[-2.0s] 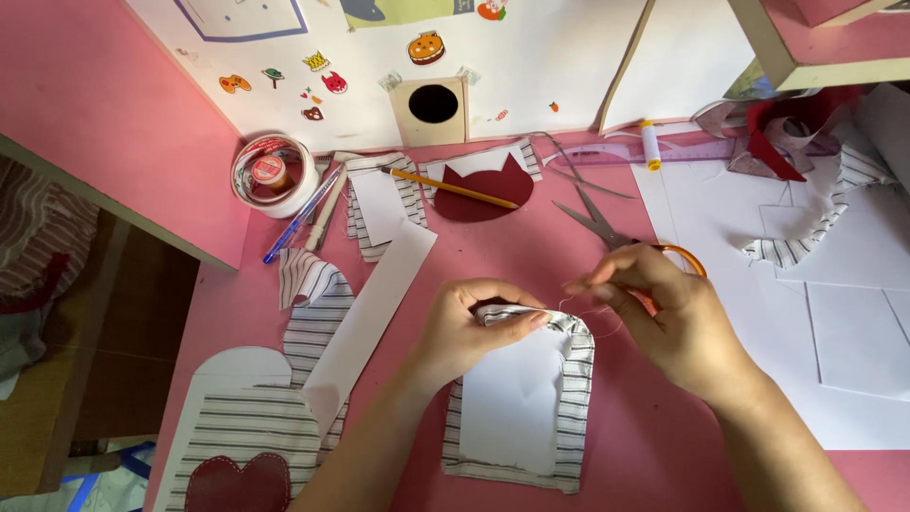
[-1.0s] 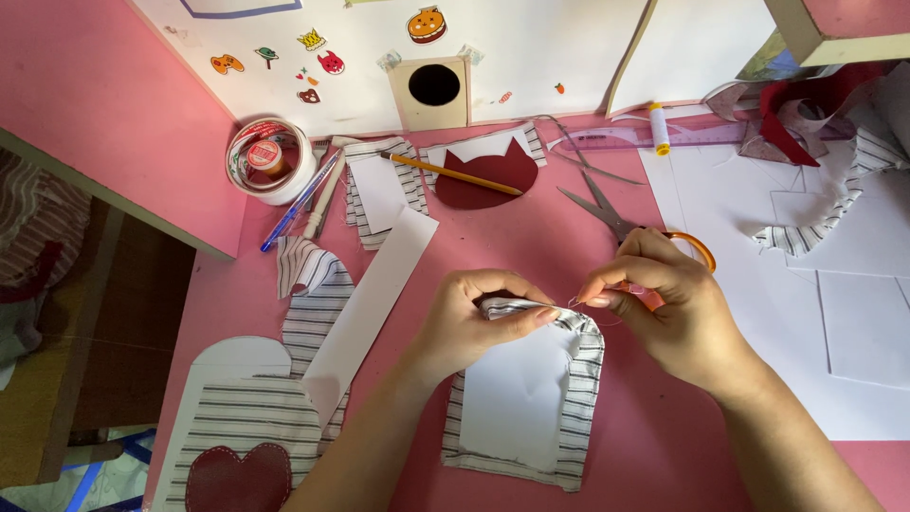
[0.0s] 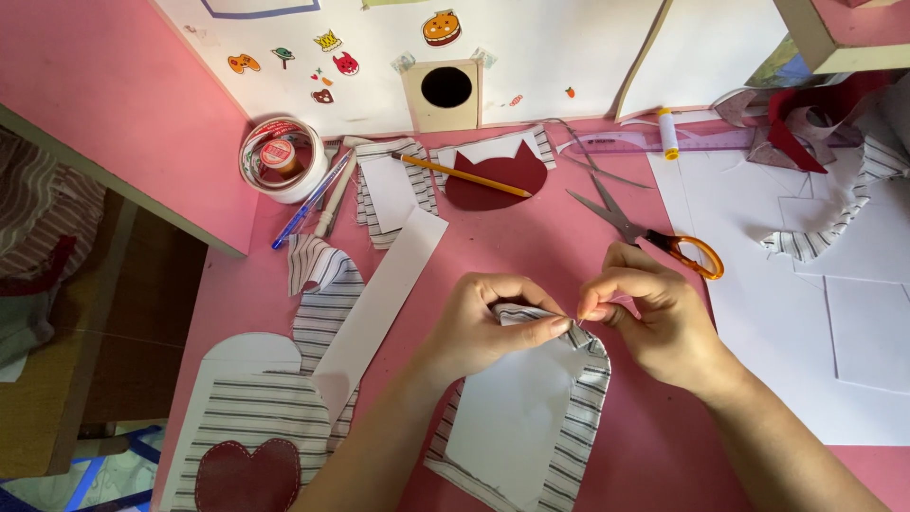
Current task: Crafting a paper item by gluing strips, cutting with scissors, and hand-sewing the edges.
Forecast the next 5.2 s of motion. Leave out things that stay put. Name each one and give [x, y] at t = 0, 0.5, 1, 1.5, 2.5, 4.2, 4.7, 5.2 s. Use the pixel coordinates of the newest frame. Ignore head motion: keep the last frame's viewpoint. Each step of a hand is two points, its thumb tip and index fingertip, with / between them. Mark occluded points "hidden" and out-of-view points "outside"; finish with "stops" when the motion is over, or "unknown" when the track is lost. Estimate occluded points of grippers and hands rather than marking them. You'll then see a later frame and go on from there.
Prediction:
striped fabric panel with white paper backing: [520, 410] [508, 404] [496, 402] [502, 404] [504, 401] [526, 378] [530, 375] [527, 362]
sewing needle with white thread: [577, 321] [565, 307] [552, 308] [554, 309] [557, 304] [807, 228] [710, 257] [631, 279]
left hand: [565, 330]/[560, 320] [549, 313]/[546, 301] [539, 316]/[538, 307] [542, 315]/[543, 306] [546, 310]/[544, 299] [546, 288]/[542, 291] [545, 288]/[539, 283] [535, 277]/[529, 274]
right hand: [579, 309]/[582, 316] [564, 307]/[564, 307] [555, 309]/[551, 309] [557, 307]/[552, 311] [560, 306]/[553, 304] outside/[858, 242] unknown

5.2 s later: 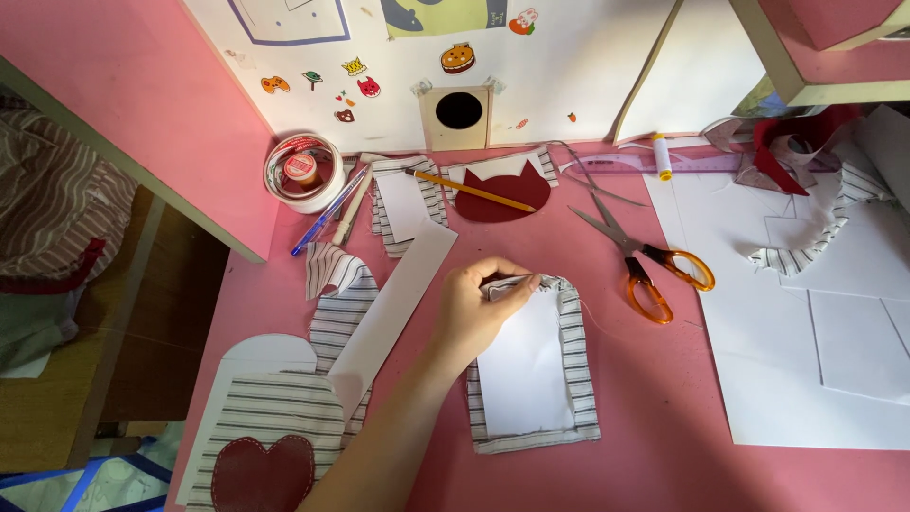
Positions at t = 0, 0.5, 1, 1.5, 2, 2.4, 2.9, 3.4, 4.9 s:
striped fabric panel with white paper backing: [530, 366] [534, 367] [538, 366] [543, 366] [540, 363] [542, 361] [482, 295] [471, 288] [535, 408]
sewing needle with white thread: [627, 287] [567, 305] [569, 303] [569, 301] [567, 296] [561, 302] [545, 346] [570, 310] [584, 294]
left hand: [539, 285]/[532, 283] [545, 289]/[547, 284] [550, 295]/[549, 287] [547, 299]/[553, 301] [543, 291]/[547, 292] [539, 288]/[541, 286] [442, 228]/[442, 229] [424, 223]/[421, 220] [554, 305]/[551, 304]
right hand: [855, 273]/[815, 265] [581, 318]/[575, 321] [584, 318]/[578, 320] [584, 318]/[579, 320] [576, 313]/[566, 317] [573, 315]/[562, 314] [551, 364]/[546, 363] [577, 331]/[573, 334] [588, 310]/[567, 301]

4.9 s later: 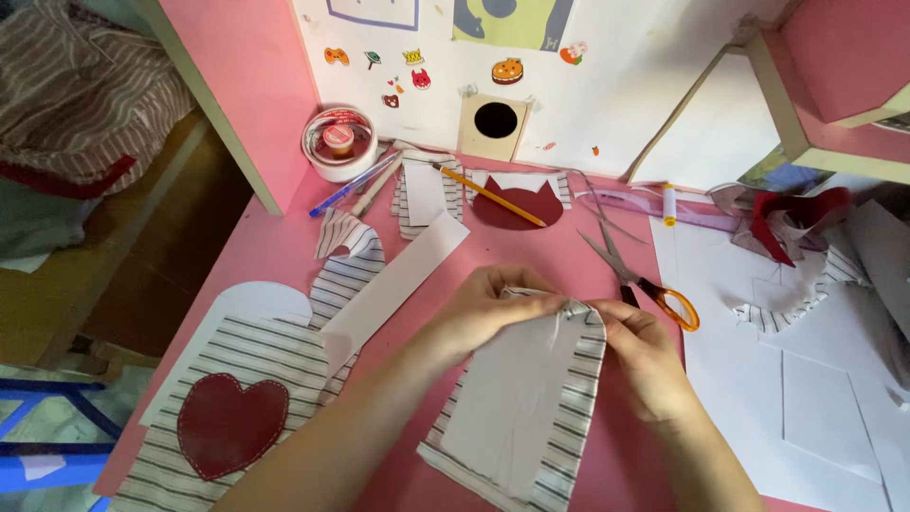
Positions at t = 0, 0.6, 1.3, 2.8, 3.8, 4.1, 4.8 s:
sewing needle with white thread: [586, 306] [582, 316] [577, 313] [584, 312] [646, 292] [644, 285] [643, 285]
left hand: [562, 302]/[558, 302] [573, 314]/[569, 304] [572, 317]/[569, 311] [582, 325]/[573, 317] stops
right hand: [588, 321]/[569, 310] [591, 304]/[574, 309] [585, 309]/[581, 322] [602, 292]/[591, 297] [661, 287]/[670, 301] [647, 282]/[672, 290] [643, 286]/[665, 302]

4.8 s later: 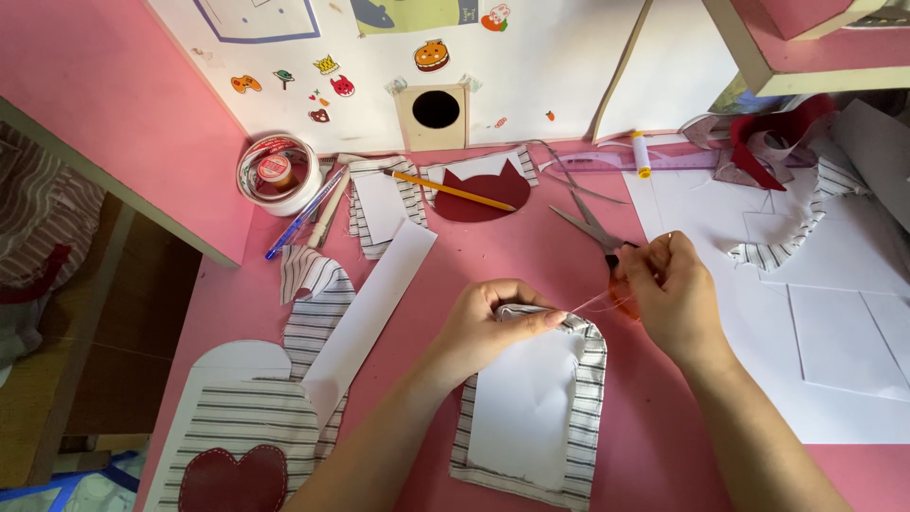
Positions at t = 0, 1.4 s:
striped fabric panel with white paper backing: [528, 407] [536, 381]
sewing needle with white thread: [624, 253] [578, 292]
left hand: [565, 321]/[557, 311] [549, 303]/[548, 298]
right hand: [624, 254]/[650, 267] [564, 301]/[614, 296]

